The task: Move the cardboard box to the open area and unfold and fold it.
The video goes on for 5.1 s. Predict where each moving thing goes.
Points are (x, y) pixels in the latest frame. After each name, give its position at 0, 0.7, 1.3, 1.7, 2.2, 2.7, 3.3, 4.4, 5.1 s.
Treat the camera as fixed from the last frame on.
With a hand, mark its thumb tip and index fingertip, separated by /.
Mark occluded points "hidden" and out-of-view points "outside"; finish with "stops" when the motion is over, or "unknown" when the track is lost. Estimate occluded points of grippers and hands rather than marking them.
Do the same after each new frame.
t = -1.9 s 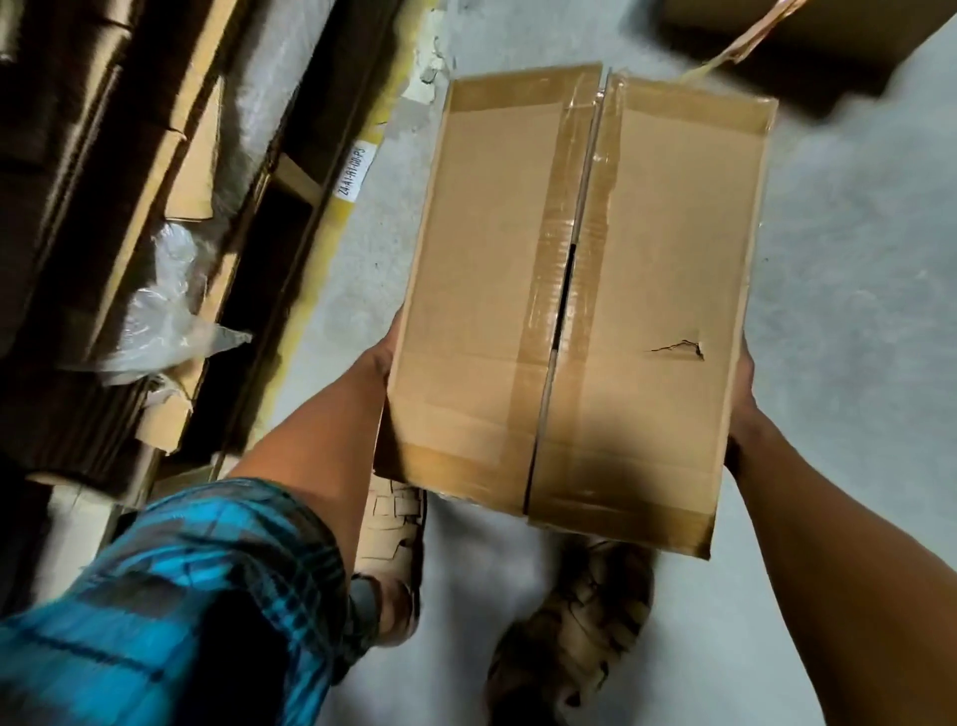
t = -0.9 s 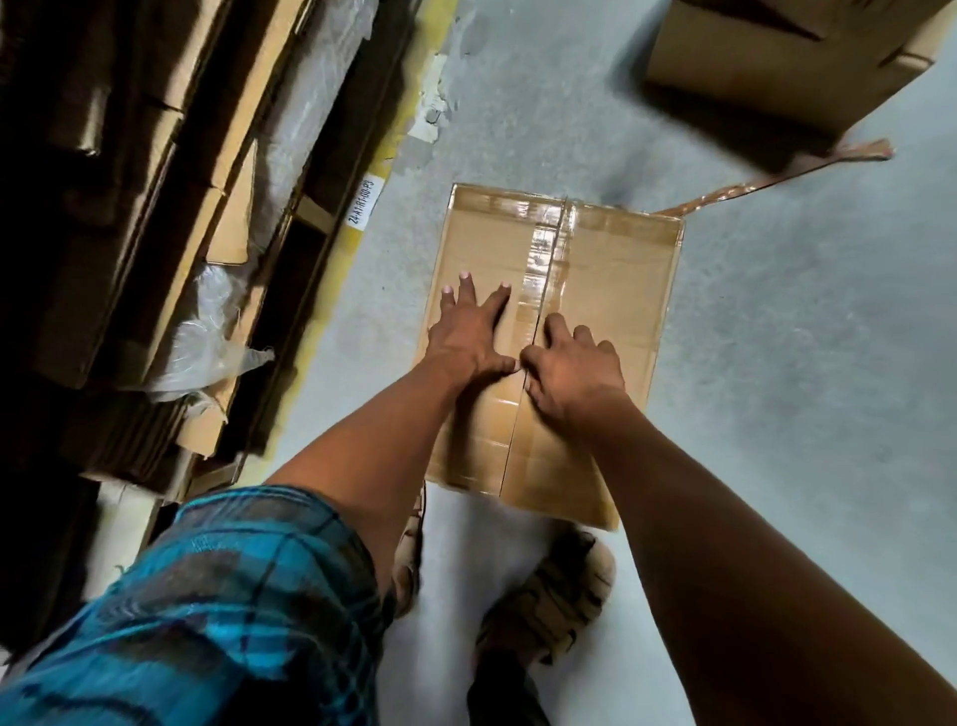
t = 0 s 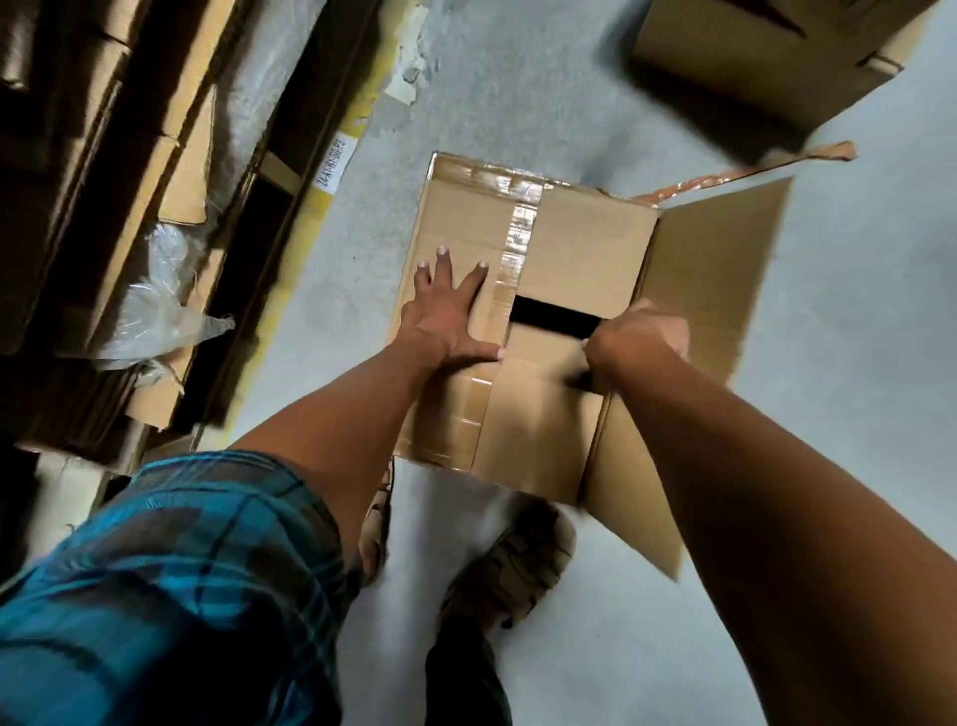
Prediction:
brown cardboard box with hazard label: (553, 337) (545, 337) (512, 332) (528, 329) (507, 343) (522, 347) (525, 328) (522, 315) (537, 337)
left hand: (505, 357)/(481, 258) (508, 362)/(498, 260) (371, 302)/(325, 232) (405, 306)/(392, 309) (406, 306)/(385, 282) (396, 362)/(377, 305) (391, 311)/(378, 269) (391, 309)/(390, 270) (420, 311)/(423, 318)
right hand: (621, 366)/(628, 352) (579, 349)/(622, 299) (524, 413)/(505, 371) (472, 355)/(499, 353) (412, 515)/(427, 442) (432, 481)/(425, 461) (455, 345)/(484, 276) (463, 213)/(491, 156) (399, 249)/(407, 286)

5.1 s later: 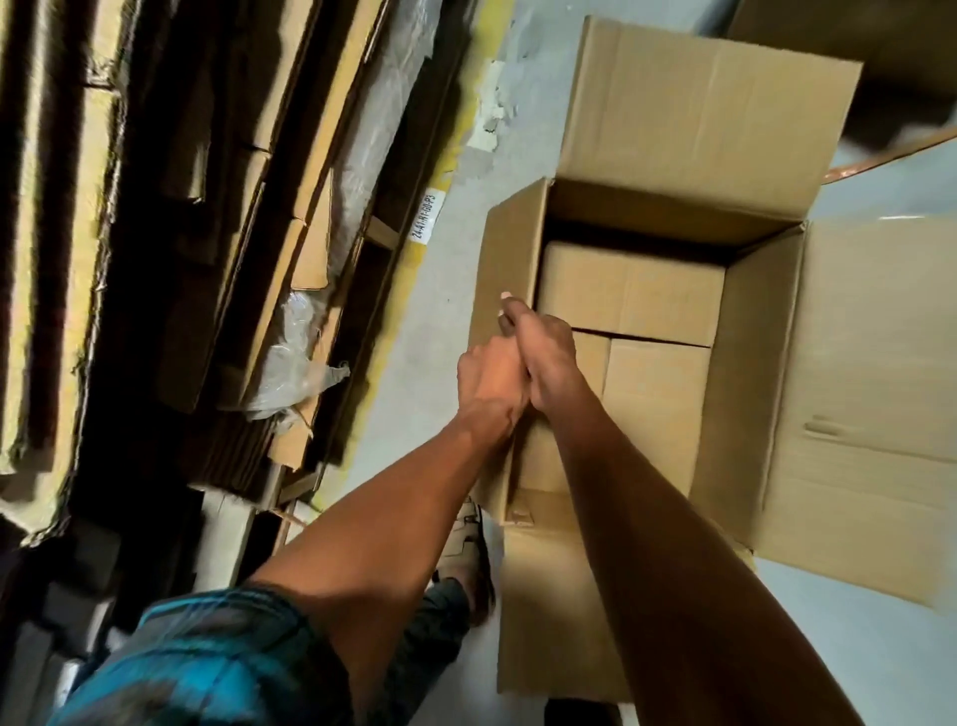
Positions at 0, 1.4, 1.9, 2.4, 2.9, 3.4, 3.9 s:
brown cardboard box with hazard label: (643, 367) hidden hidden (646, 378) (648, 380) (634, 375) (637, 399)

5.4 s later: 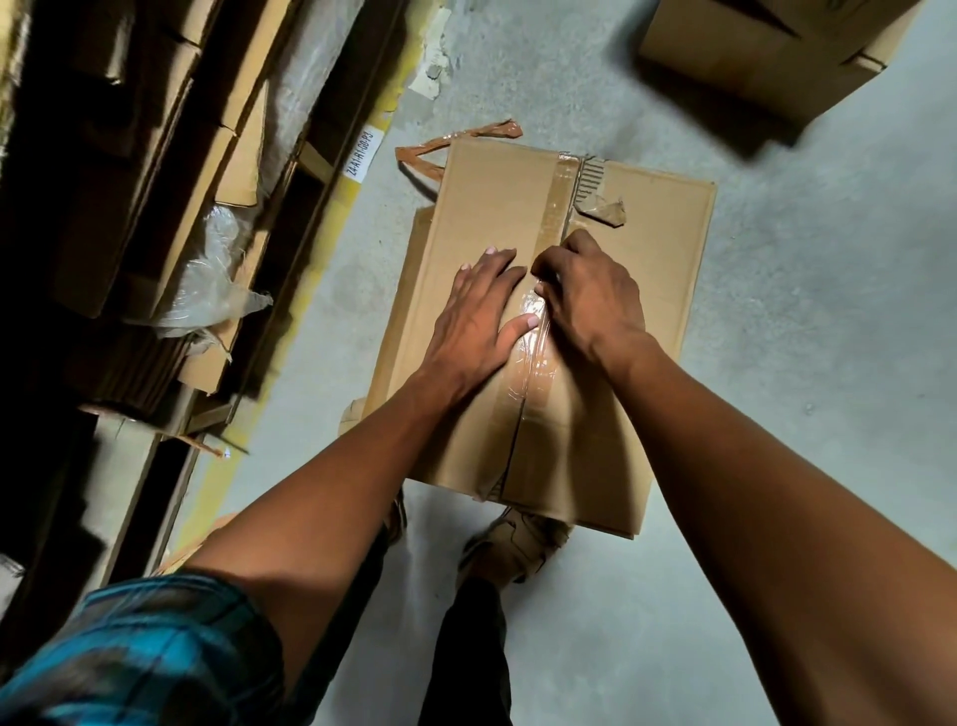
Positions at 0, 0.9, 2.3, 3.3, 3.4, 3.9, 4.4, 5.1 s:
brown cardboard box with hazard label: (553, 337) (549, 339) (543, 365) (542, 381) (542, 384) (538, 392) stops
left hand: (531, 313)/(517, 269) (507, 311)/(512, 282) (517, 345)/(514, 328) (511, 356)/(507, 338) (510, 361)/(507, 343) (491, 383)/(499, 352) stops
right hand: (540, 279)/(540, 269) (545, 286)/(543, 282) (547, 317)/(544, 315) (545, 337)/(542, 334) (545, 342)/(543, 342) (534, 380)/(534, 363) (531, 370)/(536, 375) (532, 369)/(533, 365)

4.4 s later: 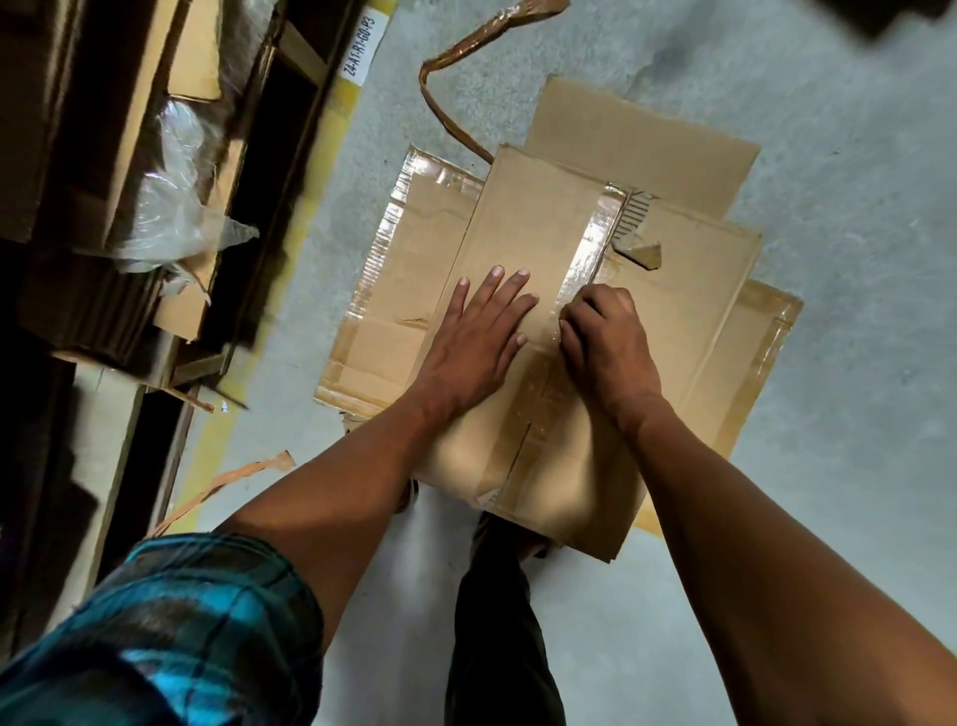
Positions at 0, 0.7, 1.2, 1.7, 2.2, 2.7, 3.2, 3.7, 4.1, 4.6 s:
right hand: (567, 319)/(572, 325) (568, 317)/(570, 313) (579, 328)/(575, 322) (590, 339)/(575, 330) (566, 338)/(563, 336) (552, 348)/(541, 321) (565, 350)/(560, 352) (552, 363)/(529, 334) (553, 375)/(549, 370) (562, 365)/(557, 365)

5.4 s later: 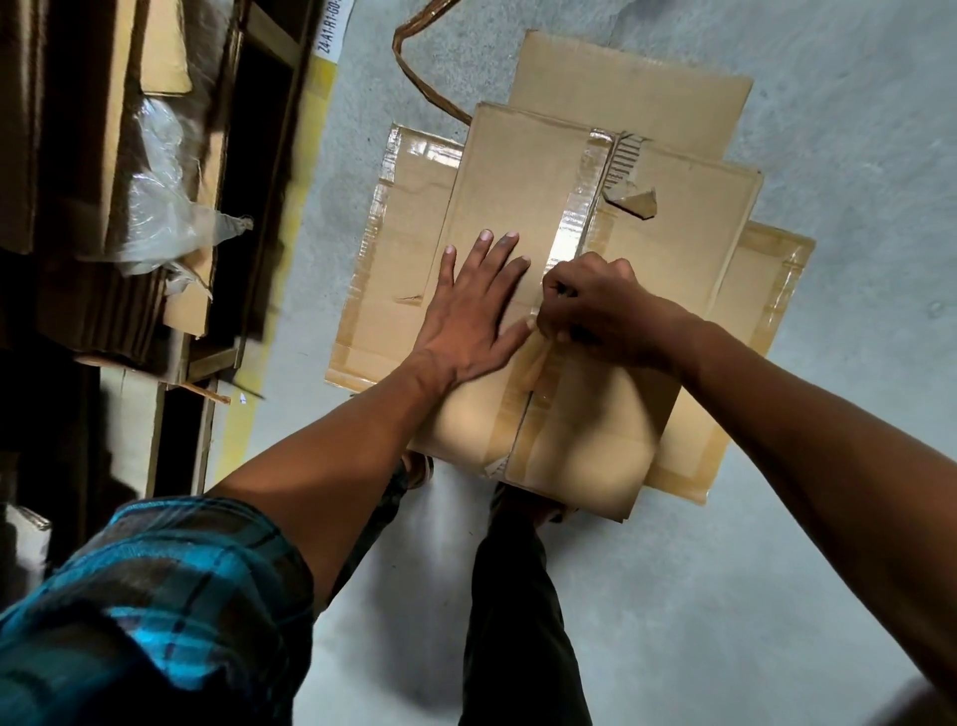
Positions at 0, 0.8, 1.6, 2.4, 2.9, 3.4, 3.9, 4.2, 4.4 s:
brown cardboard box with hazard label: (571, 307) (592, 313) (577, 315) (578, 301) (569, 320) (586, 300) (609, 286) (609, 272) (622, 297)
left hand: (527, 317)/(519, 261) (553, 351)/(542, 258) (500, 304)/(494, 200) (439, 289)/(423, 252) (435, 286)/(428, 252) (454, 248)/(443, 218) (472, 255)/(457, 220) (474, 293)/(461, 244) (474, 326)/(465, 260)
right hand: (571, 326)/(558, 331) (648, 362)/(663, 319) (672, 376)/(741, 324) (575, 354)/(562, 322) (451, 524)/(472, 422) (474, 504)/(483, 442) (547, 341)/(564, 282) (587, 215)/(628, 131) (586, 182)/(658, 43)

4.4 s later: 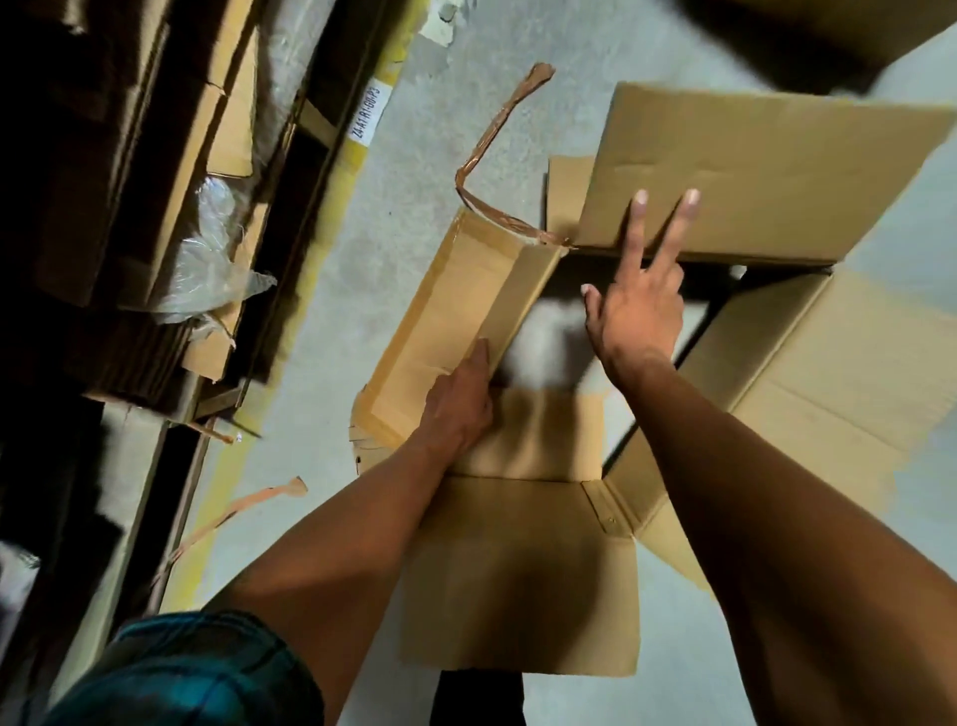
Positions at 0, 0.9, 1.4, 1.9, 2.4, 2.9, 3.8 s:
brown cardboard box with hazard label: (613, 382) (609, 384) (526, 248) (557, 271) (576, 302) (544, 304) (539, 300)
left hand: (484, 393)/(478, 335) (504, 358)/(483, 298) (371, 48)/(330, 33) (547, 158)/(535, 79) (593, 385)/(571, 347) (559, 376)/(548, 344) (513, 340)/(480, 300)
right hand: (587, 286)/(650, 199) (508, 279)/(521, 275) (635, 35)/(617, 10) (742, 241)/(706, 210) (680, 315)/(596, 329) (589, 333)/(631, 331) (606, 334)/(634, 364)

